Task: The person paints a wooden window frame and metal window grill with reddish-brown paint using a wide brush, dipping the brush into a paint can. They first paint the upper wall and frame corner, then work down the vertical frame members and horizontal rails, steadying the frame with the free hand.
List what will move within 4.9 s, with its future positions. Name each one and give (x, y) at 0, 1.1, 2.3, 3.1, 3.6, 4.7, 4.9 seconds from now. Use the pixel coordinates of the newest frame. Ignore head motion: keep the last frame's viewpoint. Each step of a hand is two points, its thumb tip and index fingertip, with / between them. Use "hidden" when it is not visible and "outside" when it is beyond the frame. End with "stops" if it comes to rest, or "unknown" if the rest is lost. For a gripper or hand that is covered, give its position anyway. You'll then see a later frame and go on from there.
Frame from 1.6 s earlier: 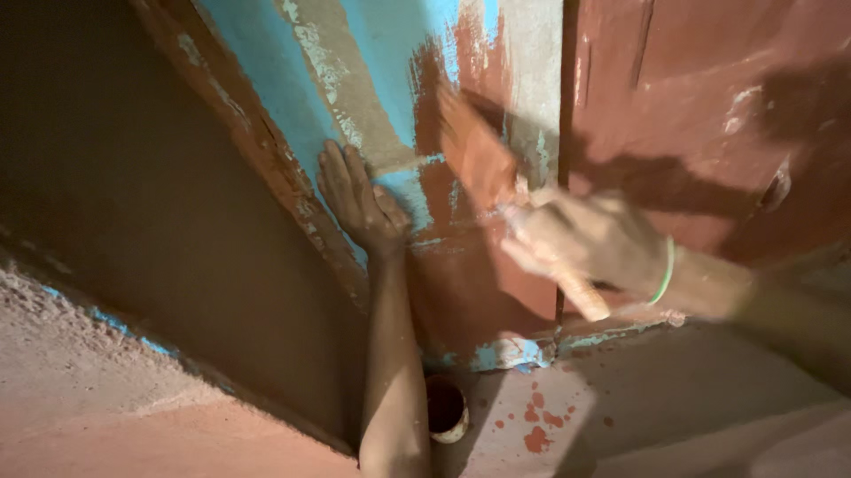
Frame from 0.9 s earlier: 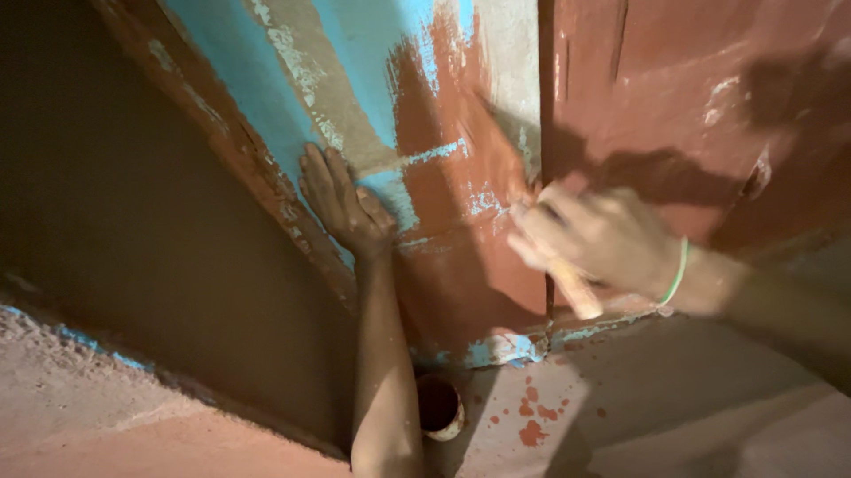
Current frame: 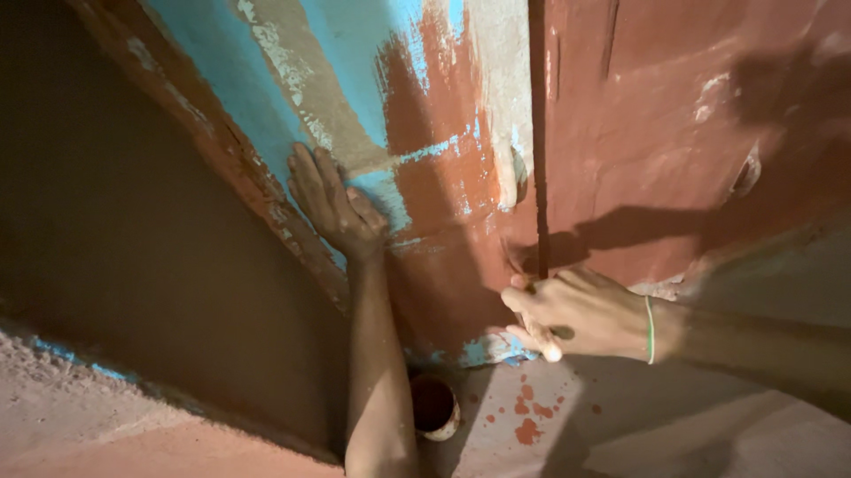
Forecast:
wide wooden-handled paintbrush: (524, 292) (510, 214) (454, 228) (446, 192) (503, 293) (599, 256) (602, 150)
right hand: (509, 322)/(528, 306) (512, 273)/(520, 242) (470, 274)/(460, 237) (454, 255)/(457, 228) (513, 325)/(517, 304) (603, 275)/(603, 264) (599, 201)/(599, 167)

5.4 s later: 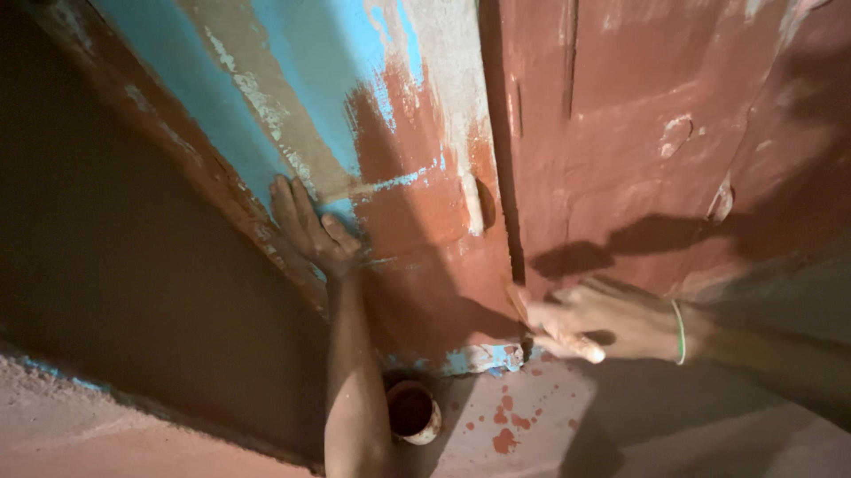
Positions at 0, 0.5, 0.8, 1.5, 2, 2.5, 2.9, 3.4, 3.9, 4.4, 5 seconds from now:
wide wooden-handled paintbrush: (539, 319) (516, 267) (513, 259) (507, 242) (514, 256) (514, 130) (515, 156) (533, 262) (530, 195) (544, 136) (540, 155)
right hand: (544, 332)/(554, 320) (537, 312)/(533, 284) (531, 306)/(519, 267) (522, 282)/(510, 244) (526, 261)/(537, 253) (518, 181)/(520, 155) (520, 200)/(517, 172) (548, 278)/(554, 263) (530, 232)/(541, 201) (542, 207)/(559, 172) (546, 215)/(548, 174)

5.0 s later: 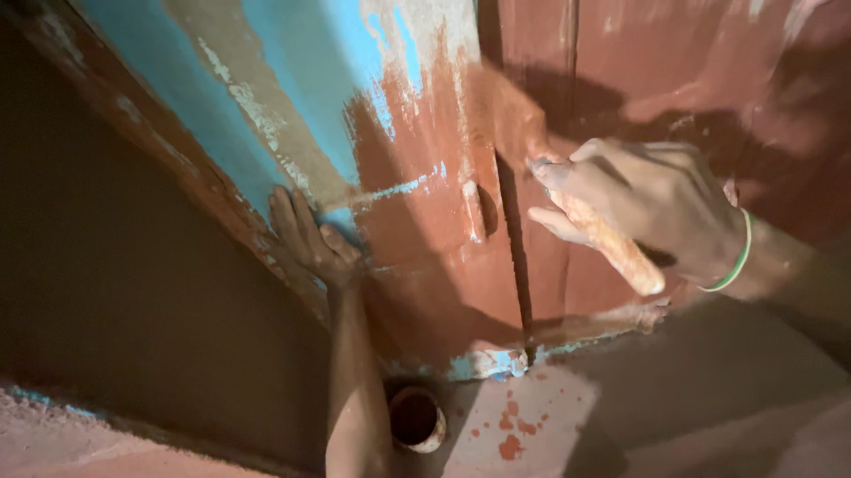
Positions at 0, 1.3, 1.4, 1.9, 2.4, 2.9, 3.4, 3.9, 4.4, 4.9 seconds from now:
wide wooden-handled paintbrush: (543, 162) (529, 219) (511, 215) (404, 233) (348, 234) (438, 229) (387, 211) (412, 224) (390, 287) (384, 308)
left hand: (317, 225)/(293, 188) (318, 228)/(292, 191) (317, 225)/(291, 189) (313, 226)/(292, 188) (305, 229)/(283, 191) (302, 231)/(239, 213) (302, 234)/(238, 216) (304, 228)/(254, 196) (280, 291)/(258, 242) (316, 319)/(296, 285)
right hand: (550, 223)/(552, 182) (573, 246)/(553, 241) (551, 239)/(530, 234) (453, 239)/(415, 245) (412, 261)/(392, 244) (466, 232)/(455, 225) (443, 230)/(405, 225) (448, 313)/(409, 258) (406, 324)/(404, 300) (382, 339)/(375, 317)

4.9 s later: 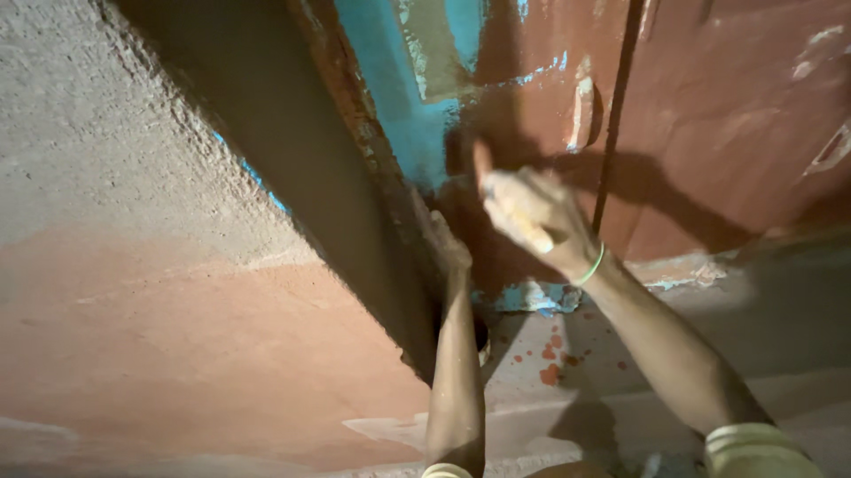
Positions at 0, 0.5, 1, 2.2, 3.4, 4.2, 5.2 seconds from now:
wide wooden-handled paintbrush: (496, 189) (477, 228) (462, 236) (454, 182) (531, 318) (577, 318) outside
paint-smeared can of reddish-brown paint: (476, 343) (476, 343) (476, 343) (476, 343) (463, 333) (485, 335) outside
left hand: (427, 196)/(402, 167) (415, 203)/(394, 176) (414, 215)/(391, 187) (409, 236)/(386, 206) (486, 340)/(454, 327) (497, 339)/(484, 333) outside
right hand: (489, 219)/(487, 196) (473, 234)/(476, 222) (460, 242)/(476, 234) (453, 221)/(461, 207) (533, 319)/(531, 309) (587, 316)/(578, 307) outside

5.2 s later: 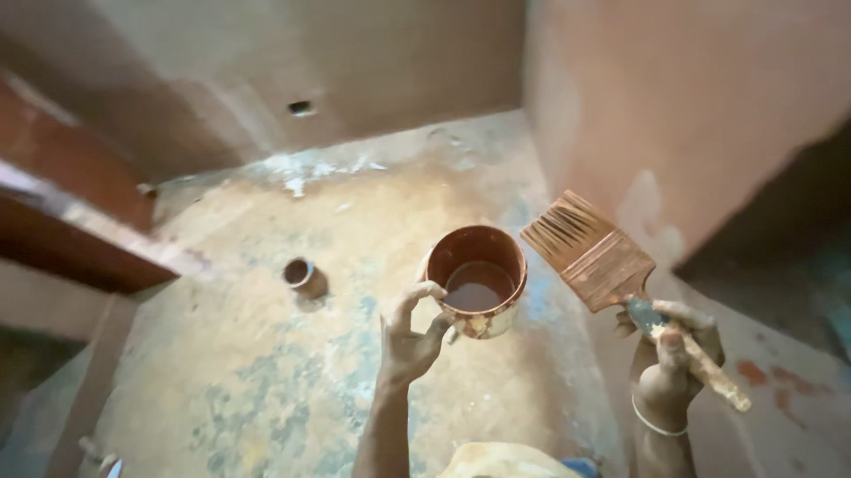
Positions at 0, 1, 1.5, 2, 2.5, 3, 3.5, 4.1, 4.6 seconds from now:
wide wooden-handled paintbrush: (630, 297) (320, 253) (263, 246) (105, 292) outside outside outside outside outside
paint-smeared can of reddish-brown paint: (476, 281) (248, 336) (213, 333) (56, 365) outside outside outside outside outside
left hand: (456, 314)/(436, 288) (244, 372)/(211, 368) (211, 353)/(181, 357) (40, 386)/(5, 394) outside outside outside outside outside
right hand: (668, 338)/(661, 316) (348, 251)/(340, 244) (286, 236)/(277, 236) (132, 281)/(123, 282) outside outside outside outside outside

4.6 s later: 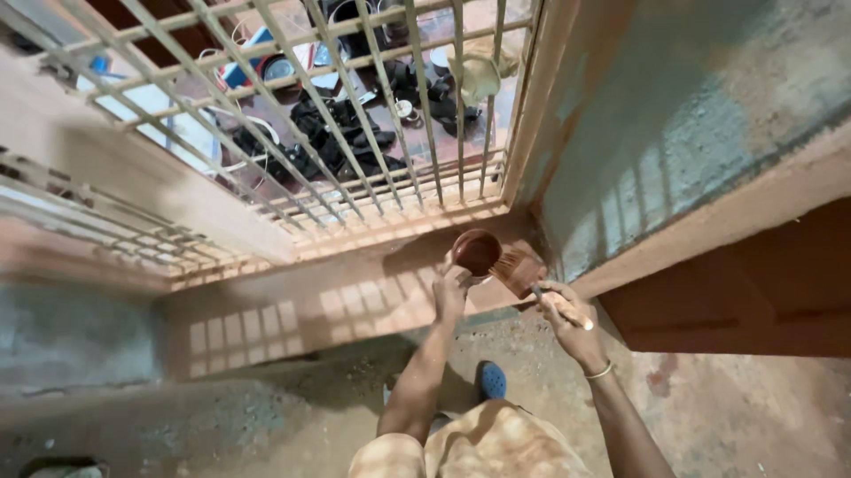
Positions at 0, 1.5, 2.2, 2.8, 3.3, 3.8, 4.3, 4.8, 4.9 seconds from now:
wide wooden-handled paintbrush: (536, 287) (489, 275) (234, 279) (126, 257) (139, 276) (162, 284) (158, 264) (178, 309) (176, 312)
left hand: (471, 273)/(471, 265) (420, 276)/(388, 244) (90, 225)/(18, 193) (143, 205)/(127, 174) (156, 232)/(105, 199) (151, 231)/(123, 195) (139, 250)/(100, 211) (161, 254)/(113, 216) (159, 253)/(113, 217)
right hand: (545, 298)/(544, 284) (501, 281)/(499, 269) (251, 301)/(256, 282) (144, 295)/(133, 273) (159, 298)/(137, 281) (175, 315)/(159, 296) (180, 309)/(146, 292) (195, 324)/(161, 303) (191, 324)/(159, 305)

